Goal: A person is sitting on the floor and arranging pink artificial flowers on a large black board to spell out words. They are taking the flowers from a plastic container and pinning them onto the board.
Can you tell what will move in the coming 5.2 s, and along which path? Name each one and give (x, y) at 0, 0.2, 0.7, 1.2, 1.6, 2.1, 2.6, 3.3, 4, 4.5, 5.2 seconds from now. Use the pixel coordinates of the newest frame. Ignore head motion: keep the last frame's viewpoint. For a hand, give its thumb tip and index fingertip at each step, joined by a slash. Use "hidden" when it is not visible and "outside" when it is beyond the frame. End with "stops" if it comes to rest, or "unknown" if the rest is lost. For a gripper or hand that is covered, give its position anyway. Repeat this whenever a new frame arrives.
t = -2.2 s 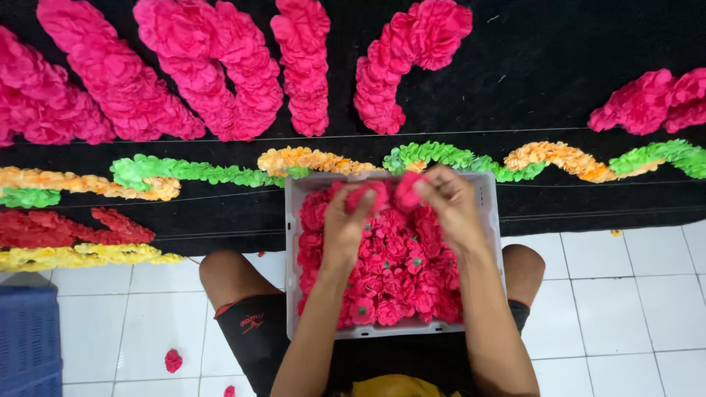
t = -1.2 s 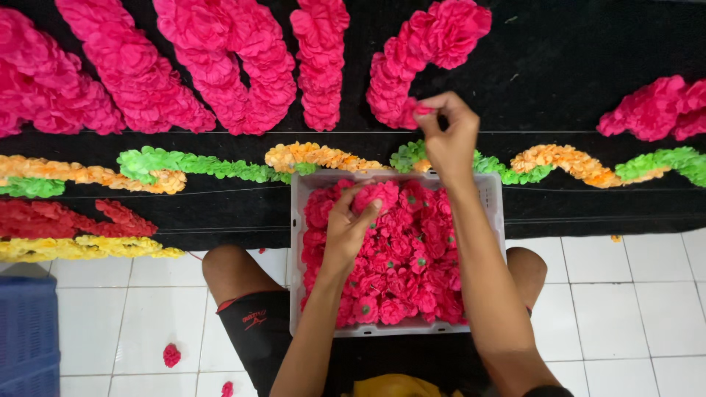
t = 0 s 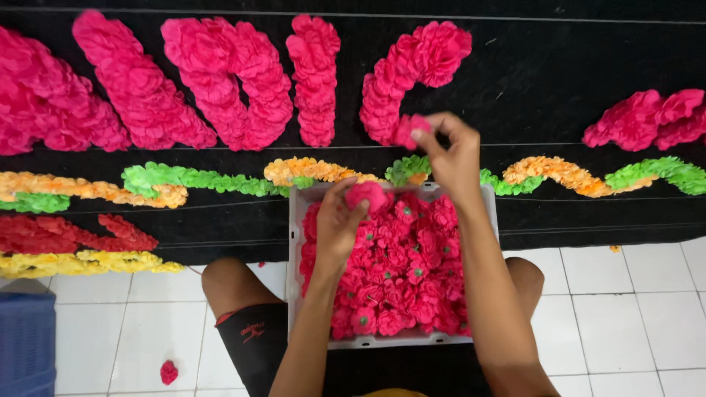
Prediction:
pink artificial flower: (411, 131) (413, 116) (412, 119) hidden hidden hidden hidden hidden hidden hidden hidden
pink artificial flower: (366, 198) (376, 192) (397, 197) (415, 124) (417, 114) hidden hidden hidden hidden hidden hidden
pink artificial flower: hidden hidden (357, 190) (347, 186) (366, 185) (411, 114) (419, 109) (419, 109) (419, 109) hidden hidden
pink artificial flower: hidden hidden hidden hidden hidden (691, 103) (691, 103) (685, 115) (400, 201) (416, 132) (417, 107)
pink artificial flower: hidden hidden hidden hidden hidden hidden hidden hidden hidden (377, 189) (392, 171)
pink artificial flower: hidden hidden hidden hidden hidden hidden hidden hidden (362, 211) (350, 194) (359, 179)
left hand: (367, 200)/(352, 175) (379, 198)/(366, 174) (356, 184)/(354, 178) (346, 193)/(340, 176) (362, 187)/(352, 172) (384, 231)/(375, 211) (383, 238)/(375, 237) (410, 242)/(406, 224) (384, 206)/(378, 194) (370, 195)/(358, 178) (381, 180)/(373, 165)
right hand: (410, 131)/(416, 128) (408, 117)/(428, 121) (397, 196)/(403, 192) (412, 126)/(415, 118) (412, 141)/(418, 140) (409, 117)/(416, 113) (448, 104)/(463, 104) (673, 124)/(667, 139) (406, 202)/(410, 196) (419, 135)/(426, 133) (420, 118)/(433, 123)

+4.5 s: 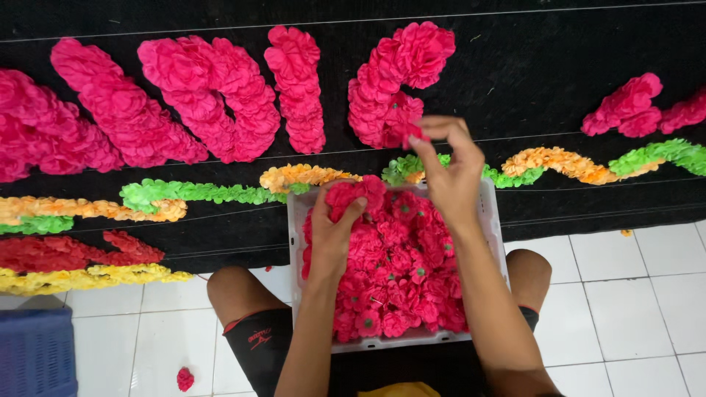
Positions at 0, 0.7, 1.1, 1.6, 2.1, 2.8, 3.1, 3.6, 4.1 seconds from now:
translucent plastic container of flowers: (397, 265) (397, 265) (397, 265) (397, 265) (397, 265) (397, 265) (404, 267) (401, 283) (455, 268)
pink artificial flower: (406, 133) (406, 108) (406, 108) hidden hidden hidden hidden hidden hidden
pink artificial flower: (371, 192) (385, 174) (413, 176) (430, 122) (421, 100) stops
pink artificial flower: (344, 198) (352, 183) (344, 184) (362, 214) (386, 235) hidden hidden hidden hidden
left hand: (365, 199)/(352, 182) (375, 183)/(366, 167) (355, 180)/(352, 175) (381, 214)/(370, 203) (406, 244)/(394, 217) (313, 275)/(284, 249) (313, 286)/(312, 261) (310, 317)/(299, 286) (367, 298)/(355, 265)
right hand: (409, 136)/(416, 134) (409, 118)/(423, 123) (415, 173)/(425, 165) (425, 119)/(430, 114) (418, 101)/(423, 95) (422, 91)/(427, 133) (456, 198)/(447, 224) (618, 168)/(604, 187) (633, 101)/(638, 98)

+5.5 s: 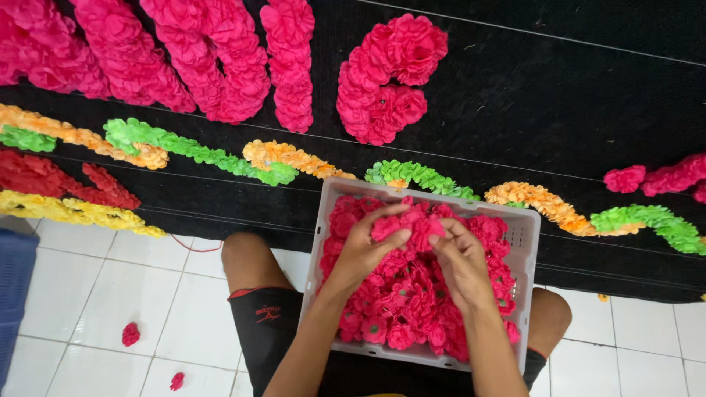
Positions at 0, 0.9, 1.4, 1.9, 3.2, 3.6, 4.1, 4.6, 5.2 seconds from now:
bunch of pink artificial flowers: (406, 228) (376, 200) (389, 194) (404, 179) (411, 177) (375, 163) (410, 174) (459, 141) (457, 114)
pink artificial flower: (428, 230) (446, 142) (445, 130) (445, 130) (445, 130) (445, 130) (445, 130) (445, 130) hidden
left hand: (414, 231)/(408, 202) (388, 196)/(376, 183) (397, 192)/(386, 176) (402, 179)/(396, 171) (405, 174)/(403, 167) (378, 169)/(376, 155) (411, 182)/(400, 164) (430, 178)/(442, 134) (429, 175)/(444, 135)
right hand: (431, 236)/(431, 223) (443, 141)/(453, 139) (455, 144)/(470, 145) (438, 159)/(448, 149) (423, 179)/(428, 177) (443, 139)/(449, 138) (440, 112)/(456, 117) (458, 149)/(469, 141) (458, 113)/(472, 114)

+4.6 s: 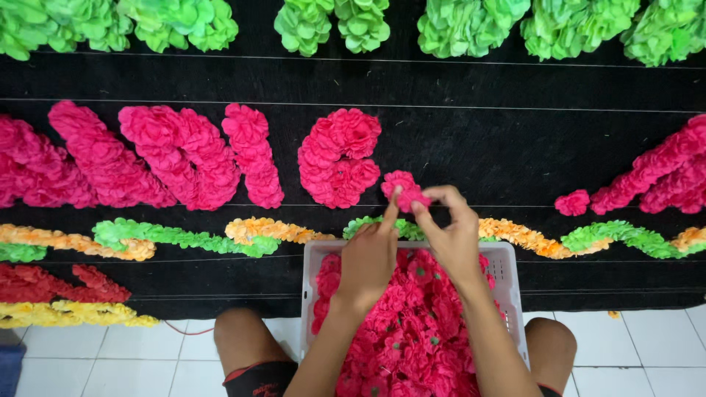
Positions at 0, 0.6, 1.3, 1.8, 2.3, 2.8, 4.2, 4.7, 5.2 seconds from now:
bunch of pink artificial flowers: (410, 198) (406, 174) (397, 185) (397, 185) (397, 185) (397, 185) hidden hidden hidden
pink artificial flower: (571, 203) (571, 203) (489, 246) (466, 270) hidden hidden hidden hidden hidden
bunch of pink artificial flowers: (623, 190) (623, 190) (623, 190) (614, 189) (466, 252) (383, 259) (371, 246) (354, 245) (370, 235)
pink artificial flower: hidden hidden hidden hidden hidden (419, 268) (398, 170) (398, 170) hidden
pink artificial flower: hidden hidden hidden hidden hidden hidden (403, 231) (428, 211) (401, 174)
left hand: (394, 234)/(397, 194) (393, 231)/(397, 195) (500, 257)/(485, 234) (468, 270)/(466, 255) (476, 267)/(455, 233) (395, 261)/(392, 232) (384, 236)/(380, 231) (339, 226)/(347, 225) (369, 228)/(368, 220)
right hand: (411, 205)/(419, 197) (406, 173)/(419, 172) (498, 253)/(502, 238) (631, 180)/(627, 177) (476, 269)/(480, 265) (419, 270)/(424, 268) (400, 215)/(400, 223) (418, 211)/(418, 197) (400, 175)/(404, 170)

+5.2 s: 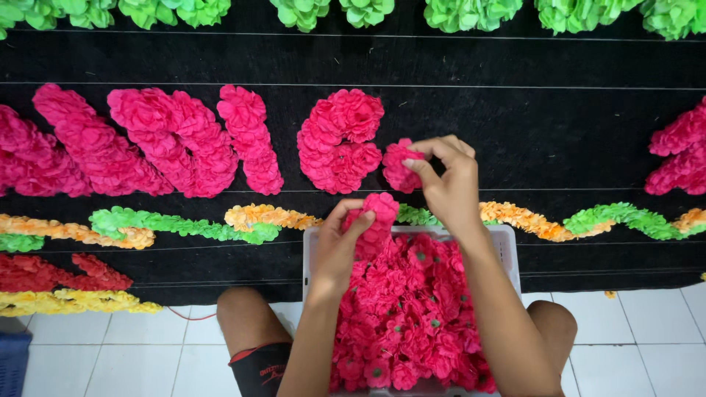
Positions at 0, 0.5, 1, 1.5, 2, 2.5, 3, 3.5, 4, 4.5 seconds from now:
bunch of pink artificial flowers: (374, 221) (371, 221) (378, 226) (373, 207) (372, 219) (384, 221) (379, 207) (368, 202) (364, 194) (368, 217)
pink artificial flower: (406, 158) (407, 143) hidden hidden hidden hidden hidden hidden hidden hidden
pink artificial flower: hidden hidden (408, 143) (419, 129) (407, 132) (411, 136) (411, 136) (411, 136) hidden hidden
pink artificial flower: hidden hidden hidden hidden hidden (398, 224) (419, 181) (420, 174) (419, 127) (415, 116)
pink artificial flower: hidden hidden hidden hidden hidden hidden hidden hidden (379, 185) (413, 174)
left hand: (373, 214)/(372, 205) (384, 214)/(381, 203) (387, 224)/(379, 200) (388, 211)/(377, 184) (386, 221)/(375, 198) (384, 218)/(378, 202) (373, 206)/(374, 184) (357, 197)/(361, 185) (375, 201)/(352, 176) (383, 206)/(362, 186)
right hand: (405, 159)/(410, 153) (385, 207)/(398, 206) (414, 150)/(419, 147) (419, 129)/(425, 130) (405, 128)/(421, 134) (405, 220)/(405, 220) (422, 185)/(423, 174) (414, 175)/(412, 164) (413, 129)/(420, 121) (412, 174)/(423, 166)

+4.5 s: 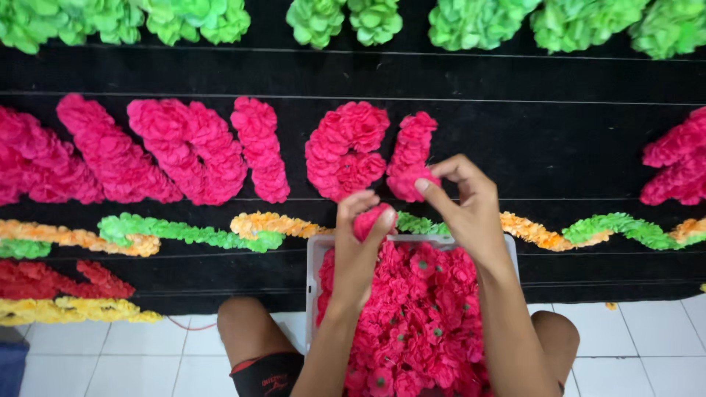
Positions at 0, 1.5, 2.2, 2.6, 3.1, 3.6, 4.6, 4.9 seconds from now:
pink artificial flower: (416, 182) (428, 115) (427, 129) (418, 116) stops
pink artificial flower: hidden hidden hidden hidden (378, 231) (424, 244) (425, 185) (422, 188)
pink artificial flower: hidden hidden hidden hidden hidden (401, 251) (398, 248) (422, 235)
left hand: (388, 213)/(367, 193) (413, 206)/(415, 144) (411, 202)/(413, 149) (414, 199)/(412, 145) (384, 232)/(378, 216) (408, 256)/(402, 244) (393, 253)/(386, 243) (420, 242)/(414, 224)
right hand: (416, 182)/(426, 174) (428, 112)/(436, 111) (424, 123)/(430, 124) (416, 111)/(431, 123) (432, 124)/(433, 163) (426, 245)/(426, 236) (422, 188)/(435, 186) (419, 233)/(424, 235)

